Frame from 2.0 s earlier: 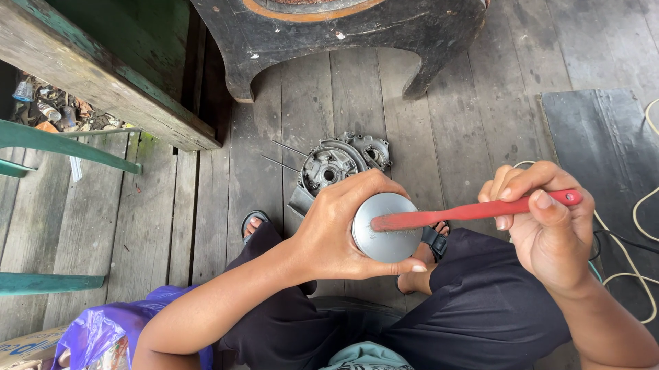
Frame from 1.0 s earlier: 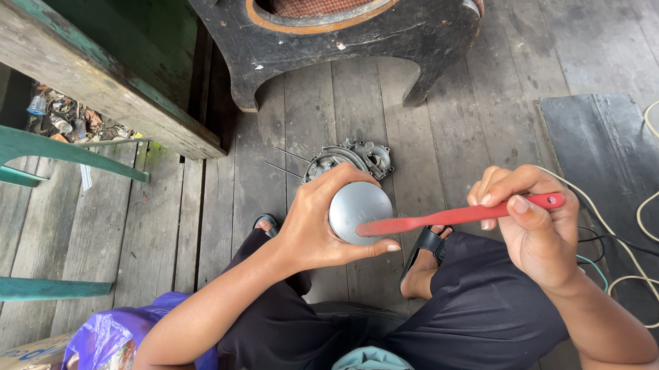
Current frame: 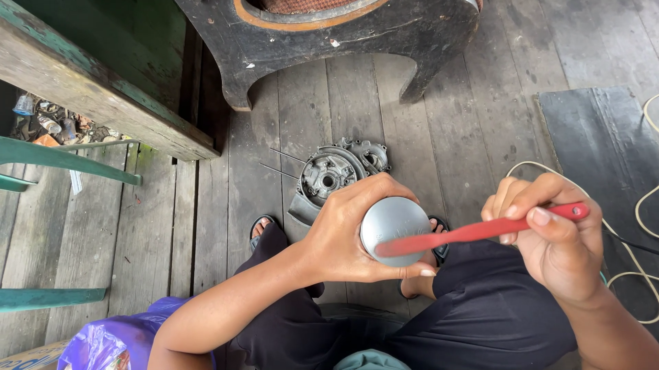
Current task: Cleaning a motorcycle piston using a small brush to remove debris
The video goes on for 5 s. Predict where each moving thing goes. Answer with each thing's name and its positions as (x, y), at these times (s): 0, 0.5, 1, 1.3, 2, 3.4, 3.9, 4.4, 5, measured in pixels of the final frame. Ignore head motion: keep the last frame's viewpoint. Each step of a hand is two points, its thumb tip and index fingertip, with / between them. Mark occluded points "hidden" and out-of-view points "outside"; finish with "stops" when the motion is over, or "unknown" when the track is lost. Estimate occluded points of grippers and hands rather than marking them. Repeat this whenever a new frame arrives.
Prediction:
small red-handled brush: (482, 230) (489, 217) (493, 212) (486, 232) (488, 214) (491, 216) (486, 223) (495, 228) (482, 249)
right hand: (533, 217)/(518, 216) (541, 200)/(526, 206) (546, 198)/(533, 202) (535, 212)/(524, 218) (540, 202)/(529, 206) (544, 204)/(533, 210) (538, 209)/(525, 214) (547, 214)/(533, 221) (533, 232)/(516, 235)

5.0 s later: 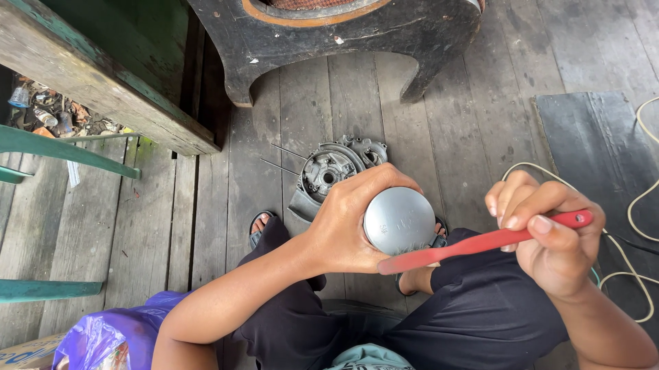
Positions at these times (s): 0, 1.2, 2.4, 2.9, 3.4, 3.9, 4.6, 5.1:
small red-handled brush: (486, 242) (492, 214) (505, 218) (502, 218) (497, 221) (496, 224) (500, 209) (496, 220)
right hand: (537, 225)/(520, 228) (542, 201)/(531, 206) (557, 200)/(542, 208) (553, 200)/(541, 206) (550, 203)/(538, 209) (546, 206)/(537, 213) (551, 196)/(542, 201) (547, 202)/(535, 208)

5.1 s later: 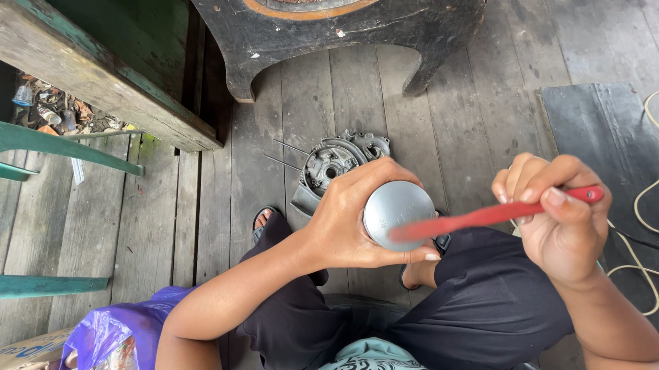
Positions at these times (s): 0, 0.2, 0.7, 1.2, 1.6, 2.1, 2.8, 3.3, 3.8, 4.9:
small red-handled brush: (496, 214) (497, 210) (497, 202) (499, 193) (500, 199) (498, 197) (489, 215) (491, 223) (490, 224) (486, 198)
right hand: (548, 195)/(536, 201) (549, 196)/(538, 199) (548, 190)/(539, 192) (552, 182)/(544, 184) (551, 187)/(542, 192) (552, 185)/(541, 187) (542, 204)/(528, 206) (543, 207)/(531, 212) (542, 207)/(529, 211) (540, 193)/(531, 192)

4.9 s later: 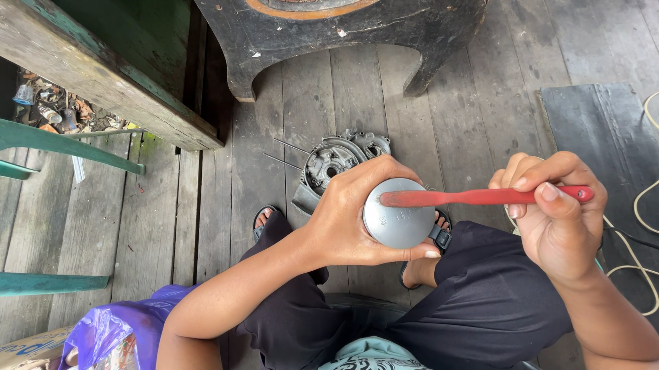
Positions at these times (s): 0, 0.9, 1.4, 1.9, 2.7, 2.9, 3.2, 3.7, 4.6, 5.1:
small red-handled brush: (486, 196) (492, 213) (489, 226) (490, 207) (481, 207) (488, 188) (484, 206) (489, 195) (486, 199) (478, 185)
right hand: (540, 191)/(532, 190) (542, 200)/(531, 203) (538, 207)/(527, 212) (542, 194)/(527, 196) (532, 193)/(518, 194) (544, 176)/(527, 178) (536, 189)/(518, 196) (542, 183)/(527, 185) (537, 190)/(524, 189) (527, 179)/(516, 177)

